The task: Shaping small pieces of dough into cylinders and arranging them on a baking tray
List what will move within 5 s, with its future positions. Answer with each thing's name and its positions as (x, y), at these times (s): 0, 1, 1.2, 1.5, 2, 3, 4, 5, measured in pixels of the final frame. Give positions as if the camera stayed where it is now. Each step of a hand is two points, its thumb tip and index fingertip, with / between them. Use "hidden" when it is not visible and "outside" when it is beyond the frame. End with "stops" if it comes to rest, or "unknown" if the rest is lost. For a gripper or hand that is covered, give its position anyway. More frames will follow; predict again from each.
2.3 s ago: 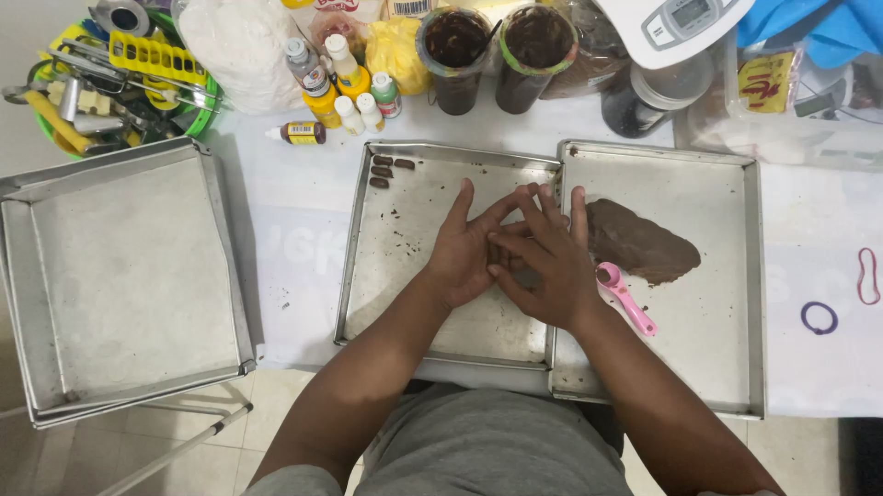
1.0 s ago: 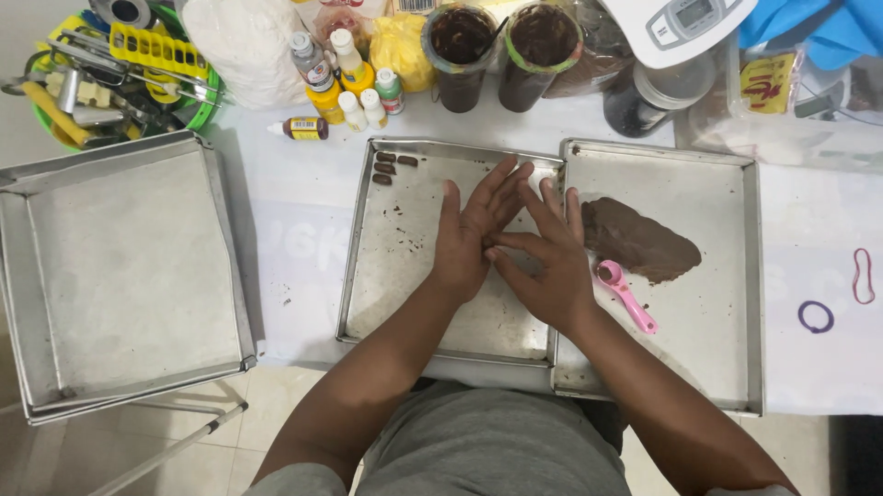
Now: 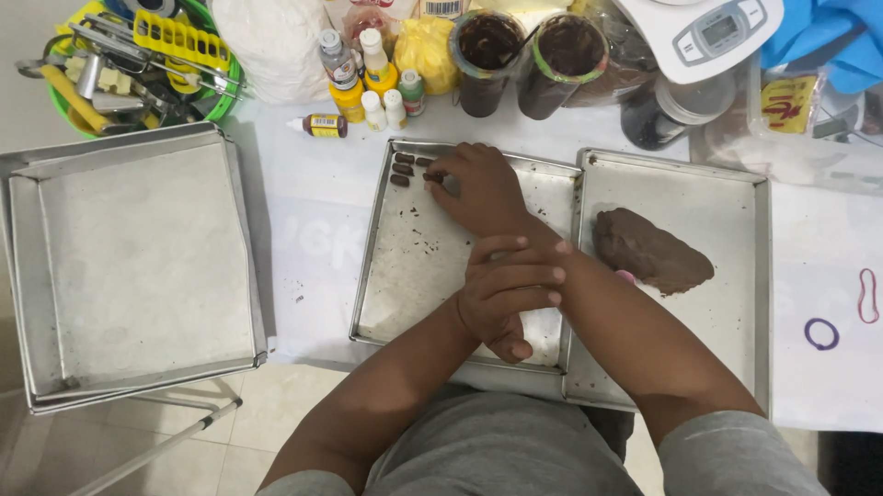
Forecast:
pink measuring spoon: (625, 277) (625, 277) (625, 277) (625, 277) (625, 277) (625, 277) (625, 277) (655, 305)
left hand: (524, 365)/(561, 304) (519, 356)/(555, 293) (520, 355)/(555, 293) (516, 354)/(552, 293) (433, 217)/(523, 171) (495, 323)/(608, 301) outside/(652, 482) (548, 264)/(568, 233)
right hand: (431, 179)/(432, 174) (418, 176)/(424, 168) (420, 173)/(421, 167) (421, 177)/(419, 170) (541, 327)/(520, 345) outside/(548, 471) (546, 487)/(517, 386) (660, 312)/(658, 309)

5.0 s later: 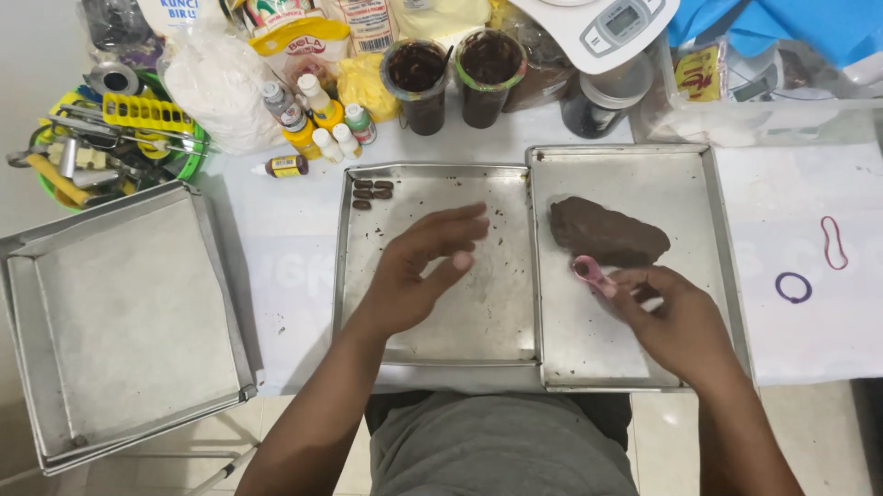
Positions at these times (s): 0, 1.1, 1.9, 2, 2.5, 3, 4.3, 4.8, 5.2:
pink measuring spoon: (602, 282) (640, 281) (680, 277) (675, 277) (658, 280) (640, 276) (568, 294) stops
small chocolate dough piece: hidden hidden (669, 259) (665, 259) (649, 262) (629, 262) (545, 279) stops
left hand: (468, 258)/(484, 227) (525, 279)/(527, 268) (520, 279)/(523, 272) (520, 279)/(523, 273) (520, 279)/(524, 274) (521, 280)/(524, 276) (528, 289)/(539, 264) (533, 294)/(540, 264) (540, 299)/(549, 263)
right hand: (606, 289)/(609, 286) (648, 303)/(645, 282) (692, 291)/(685, 274) (688, 291)/(677, 274) (668, 294)/(664, 278) (649, 290)/(638, 274) (582, 299)/(565, 297) stops

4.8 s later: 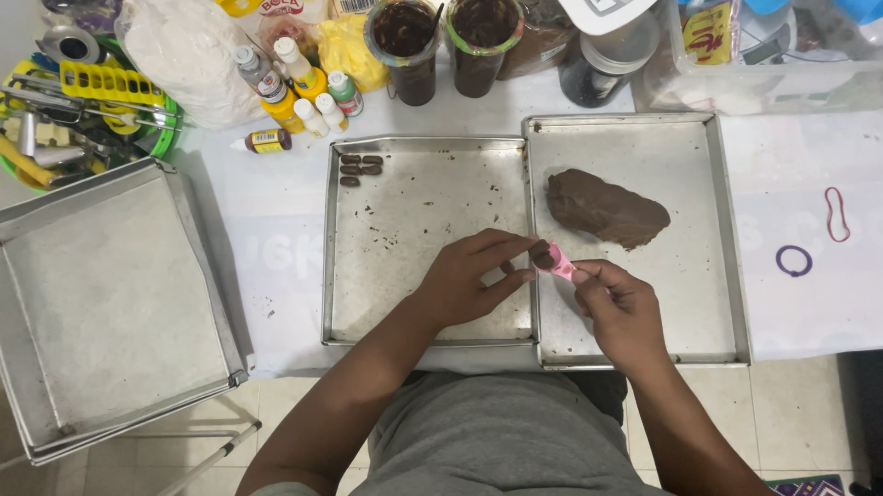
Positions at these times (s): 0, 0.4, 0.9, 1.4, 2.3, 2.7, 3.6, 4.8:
pink measuring spoon: (564, 269) (564, 269) (567, 275) (583, 268) (610, 267) (618, 274) stops
small chocolate dough piece: (542, 255) (542, 258) (536, 268) (519, 255) (518, 268) (468, 240) (469, 241) hidden
left hand: (531, 272)/(539, 241) (539, 277)/(549, 240) (534, 277)/(544, 257) (520, 268)/(524, 246) (521, 261)/(527, 247) (495, 225)/(495, 229) (503, 241)/(497, 223) (388, 165)/(458, 136)
right hand: (580, 275)/(564, 271) (578, 274)/(562, 269) (580, 276)/(564, 269) (600, 274)/(586, 266) (617, 283)/(611, 262) (521, 281)/(523, 269) (534, 240)/(538, 226) (428, 267)/(411, 219)

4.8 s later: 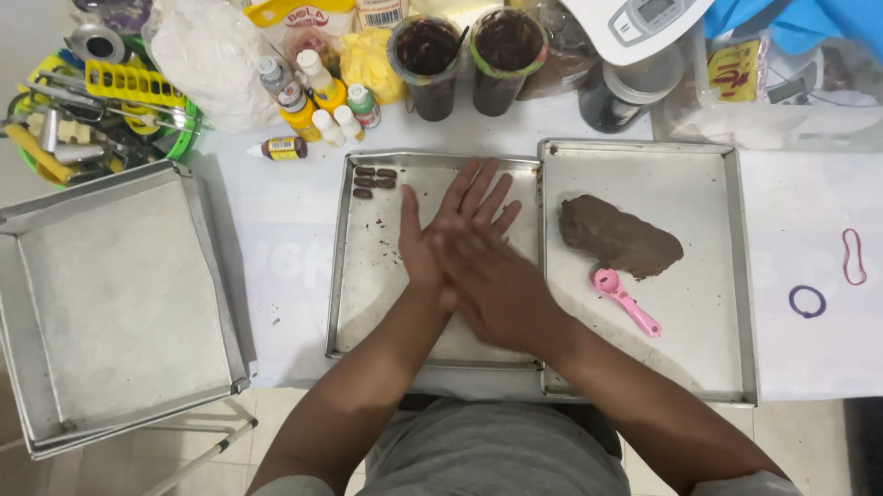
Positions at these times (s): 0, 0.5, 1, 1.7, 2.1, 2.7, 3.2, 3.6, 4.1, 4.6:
left hand: (407, 185)/(478, 159) (375, 195)/(456, 147) (371, 193)/(456, 143) (398, 191)/(486, 159) (381, 197)/(456, 152) (366, 198)/(441, 147) (382, 198)/(459, 153) (369, 199)/(447, 147) (349, 198)/(422, 139) (367, 199)/(446, 146)
right hand: (441, 291)/(427, 243) (440, 315)/(424, 260) (456, 286)/(453, 223) (472, 259)/(477, 233) (444, 297)/(432, 251) (470, 315)/(441, 263) (442, 323)/(421, 276) (450, 314)/(432, 264) (452, 289)/(443, 231) (443, 317)/(426, 262)

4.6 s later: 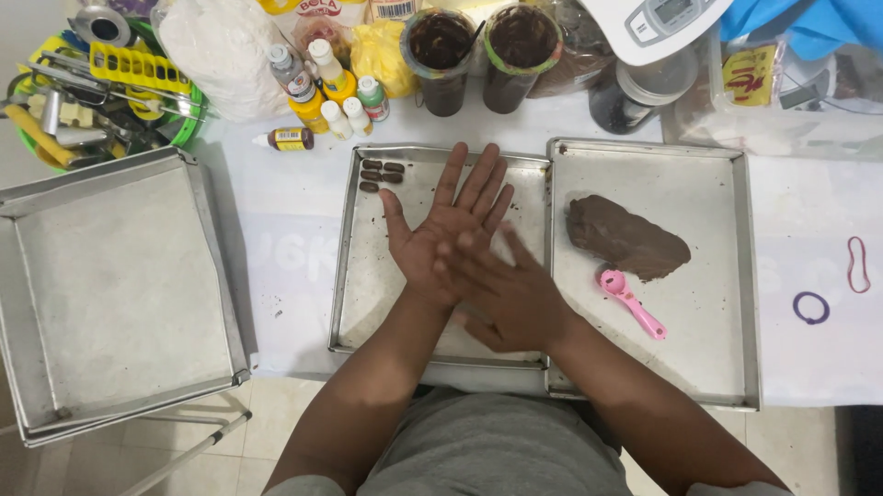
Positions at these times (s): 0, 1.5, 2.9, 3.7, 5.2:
left hand: (380, 194)/(461, 144) (427, 177)/(467, 178) (387, 187)/(470, 147) (387, 181)/(471, 141) (397, 185)/(486, 147)
right hand: (452, 315)/(438, 260) (526, 268)/(519, 261) (462, 285)/(460, 221) (468, 267)/(462, 213) (467, 285)/(457, 229)

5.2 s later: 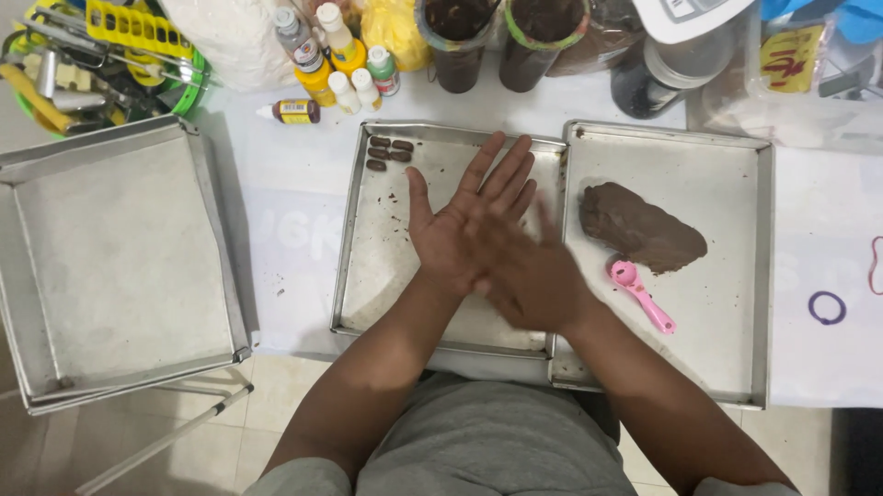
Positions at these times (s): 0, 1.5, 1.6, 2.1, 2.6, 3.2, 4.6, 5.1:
small chocolate dough piece: hidden (505, 248) (505, 248) (499, 233) (509, 215) (545, 212) (542, 219) (544, 220)
left hand: (405, 173)/(500, 134) (471, 174)/(547, 180) (472, 174)/(547, 179) (429, 172)/(524, 150) (459, 174)/(523, 160) (541, 213)/(543, 204) (545, 211)/(552, 214) (540, 206)/(546, 206)
right hand: (475, 279)/(467, 221) (497, 259)/(500, 229) (498, 258)/(500, 231) (495, 250)/(504, 220) (511, 234)/(519, 217) (540, 216)/(554, 194) (538, 218)/(545, 201) (532, 227)/(542, 198)

